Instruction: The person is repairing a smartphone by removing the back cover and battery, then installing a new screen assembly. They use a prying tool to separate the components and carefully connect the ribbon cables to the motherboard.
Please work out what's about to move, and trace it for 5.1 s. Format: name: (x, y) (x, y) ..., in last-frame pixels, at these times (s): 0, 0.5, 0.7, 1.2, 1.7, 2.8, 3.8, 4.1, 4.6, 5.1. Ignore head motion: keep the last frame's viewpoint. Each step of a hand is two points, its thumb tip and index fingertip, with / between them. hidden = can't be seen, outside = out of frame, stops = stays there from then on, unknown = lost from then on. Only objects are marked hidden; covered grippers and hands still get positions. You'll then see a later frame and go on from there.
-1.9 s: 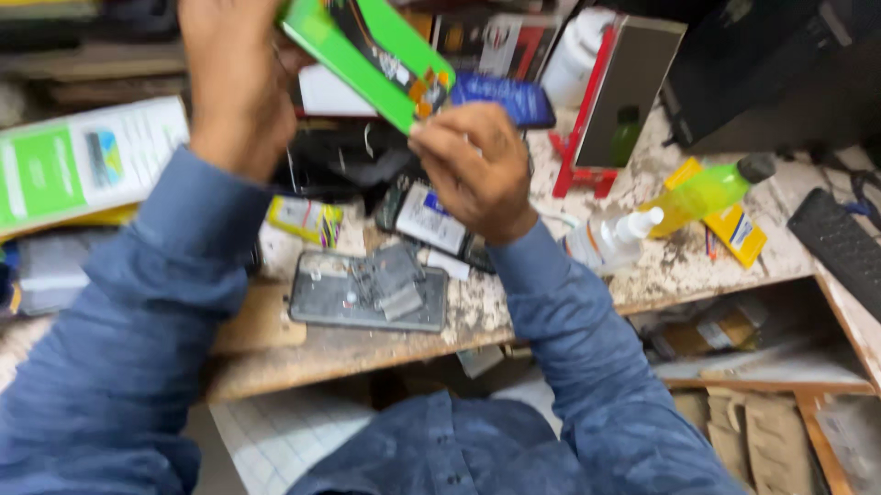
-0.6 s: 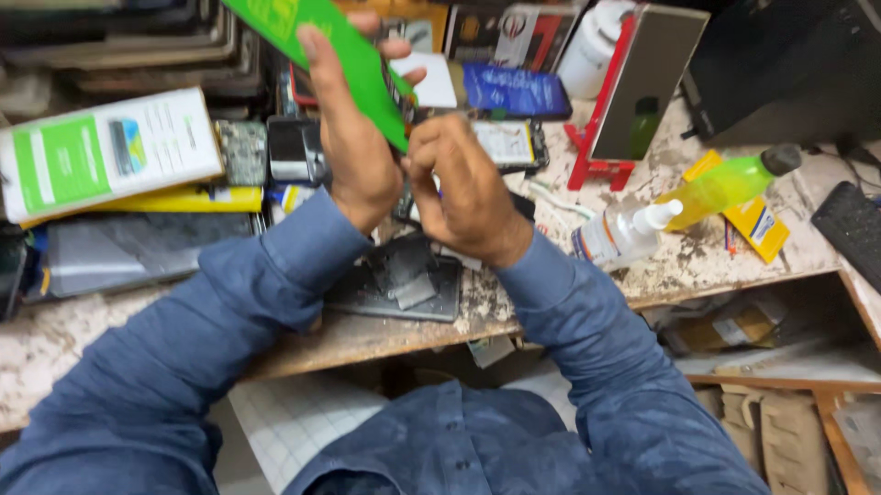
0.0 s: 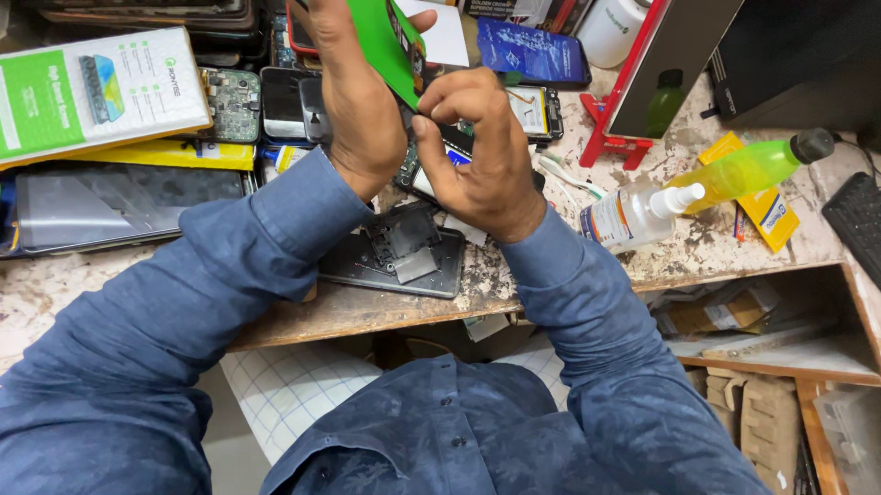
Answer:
green-backed phone screen assembly with ribbon cable: (381, 34) (393, 40) (380, 36) (362, 31) (381, 44) (390, 47) (379, 30) outside outside outside
left hand: (303, 12)/outside (330, 12)/(362, 3) outside (282, 12)/outside (301, 20)/(391, 10) (357, 15)/outside (309, 2)/outside outside outside outside
right hand: (418, 119)/(443, 110) (426, 127)/(435, 124) (421, 120)/(440, 116) (412, 123)/(430, 112) (411, 138)/(426, 122) (423, 137)/(424, 120) (411, 119)/(427, 96) (409, 118)/(422, 104) (419, 123)/(434, 107) (420, 124)/(439, 111)

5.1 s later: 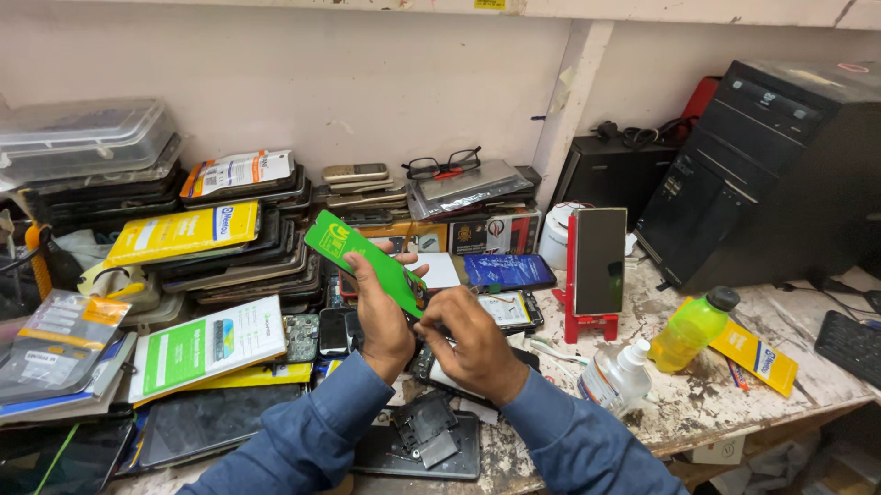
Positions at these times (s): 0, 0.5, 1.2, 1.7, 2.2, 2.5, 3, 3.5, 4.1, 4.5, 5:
green-backed phone screen assembly with ribbon cable: (366, 261) (369, 260) (371, 276) (374, 280) (390, 289) (387, 289) (392, 290) (401, 293) (375, 261) (370, 270) (383, 284)
left hand: (345, 259)/(383, 245) (351, 260)/(385, 244) (320, 282)/(385, 257) (338, 288)/(396, 274) (380, 296)/(362, 269) (332, 287)/(386, 273) (361, 281)/(366, 263) (379, 283)/(386, 273) (381, 285)/(371, 252) (357, 278)/(369, 254) (331, 278)/(389, 263)
right hand: (422, 329)/(431, 319) (423, 331)/(431, 324) (414, 336)/(428, 317) (414, 339)/(422, 329) (416, 347)/(422, 334) (418, 342)/(425, 333) (424, 338)/(424, 328) (423, 352)/(424, 338) (428, 347)/(428, 333) (426, 343)/(432, 333) (411, 338)/(416, 323)

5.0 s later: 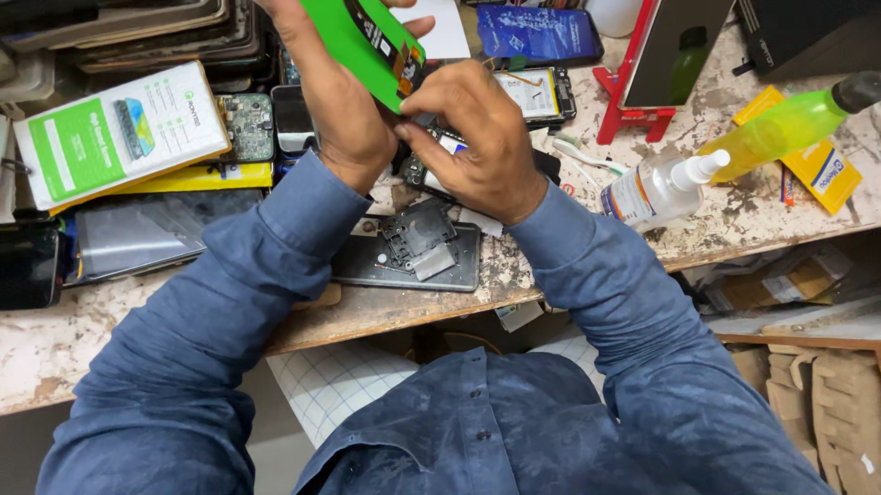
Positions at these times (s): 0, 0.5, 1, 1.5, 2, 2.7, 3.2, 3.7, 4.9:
green-backed phone screen assembly with ribbon cable: (355, 30) outside outside (365, 35) (359, 28) (354, 30) (366, 30) outside (349, 34)
left hand: (260, 12)/outside outside outside (275, 9)/outside (264, 25)/outside (264, 34)/(381, 10) (316, 14)/outside (336, 14)/outside (292, 36)/(354, 1)
right hand: (404, 126)/(412, 103) (399, 123)/(405, 110) (398, 122)/(406, 110) (405, 129)/(421, 118) (404, 124)/(427, 99) (405, 128)/(421, 117) (413, 117)/(408, 96) (411, 146)/(413, 124) (423, 130)/(425, 122)

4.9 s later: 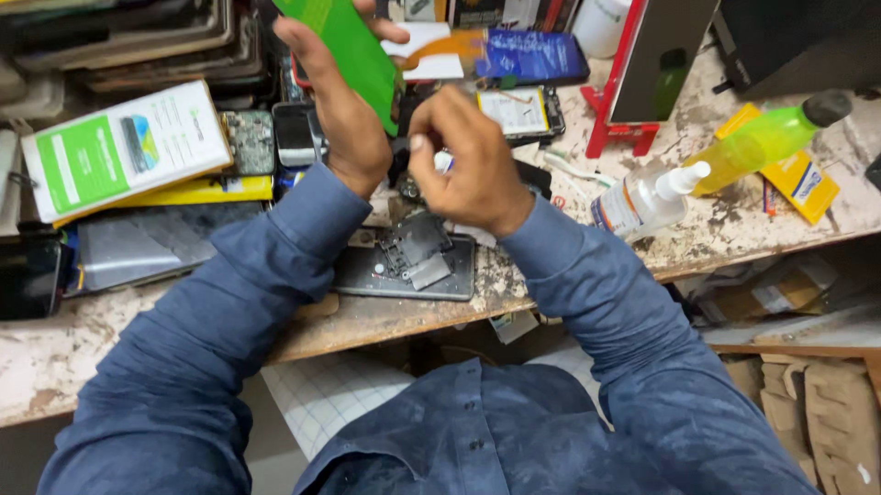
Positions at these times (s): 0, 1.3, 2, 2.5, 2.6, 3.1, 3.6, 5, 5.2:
green-backed phone screen assembly with ribbon cable: (344, 44) (357, 48) (382, 79) (385, 76) (395, 75) (380, 72) (373, 76) (364, 68) (355, 54)
left hand: (285, 45)/(350, 11) (352, 38)/(350, 13) (350, 48)/(364, 22) (353, 46)/(362, 16) (353, 41)/(359, 12) (306, 52)/(367, 36) (288, 46)/(393, 53) (315, 53)/(329, 3) (322, 63)/(309, 9)
right hand: (419, 142)/(422, 134) (408, 156)/(410, 132) (421, 154)/(419, 139) (425, 158)/(424, 145) (429, 158)/(426, 145) (428, 157)/(430, 146) (424, 159)/(428, 151) (408, 140)/(408, 124) (413, 150)/(416, 135)

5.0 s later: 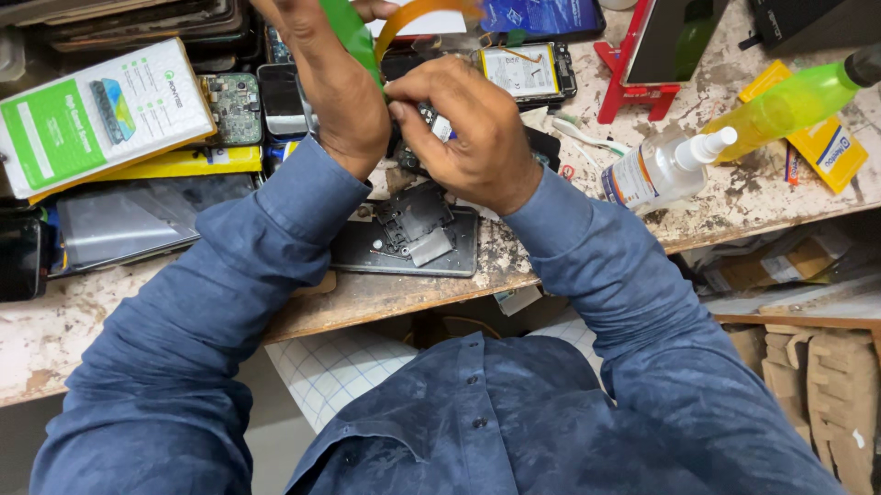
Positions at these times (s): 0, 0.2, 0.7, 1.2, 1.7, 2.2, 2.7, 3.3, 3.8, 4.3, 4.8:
green-backed phone screen assembly with ribbon cable: (347, 25) (336, 8) (368, 36) (371, 42) (369, 38) (353, 33) (354, 28) (361, 33) (372, 24) outside (469, 1)
left hand: (290, 7)/outside (298, 19)/outside (294, 4)/outside (267, 16)/(384, 25) outside/(370, 6) outside outside outside/(356, 3) outside outside outside
right hand: (400, 108)/(399, 89) (406, 119)/(408, 102) (418, 121)/(421, 108) (425, 127)/(427, 120) (423, 138)/(428, 129) (432, 122)/(438, 117) (427, 116)/(442, 115) (398, 119)/(422, 108) (416, 116)/(427, 116) (477, 40)/(492, 38) (549, 57)/(444, 70)

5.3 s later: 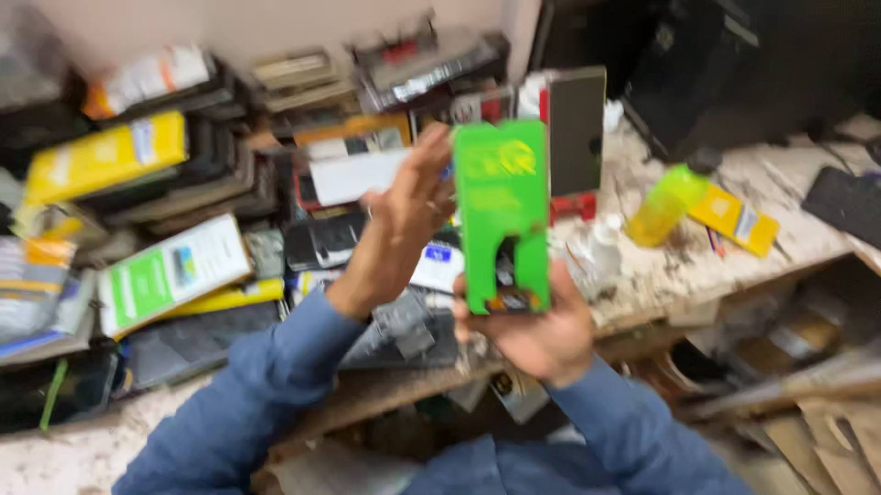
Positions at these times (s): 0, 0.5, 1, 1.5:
green-backed phone screen assembly with ribbon cable: (502, 216) (531, 240) (510, 259) (512, 259)
left hand: (358, 188)/(441, 127) (397, 436)/(355, 384) (324, 363)/(313, 353) outside/(329, 292)
right hand: (565, 255)/(479, 249) (554, 308)/(511, 246) (534, 309)/(508, 251) (532, 305)/(511, 257)

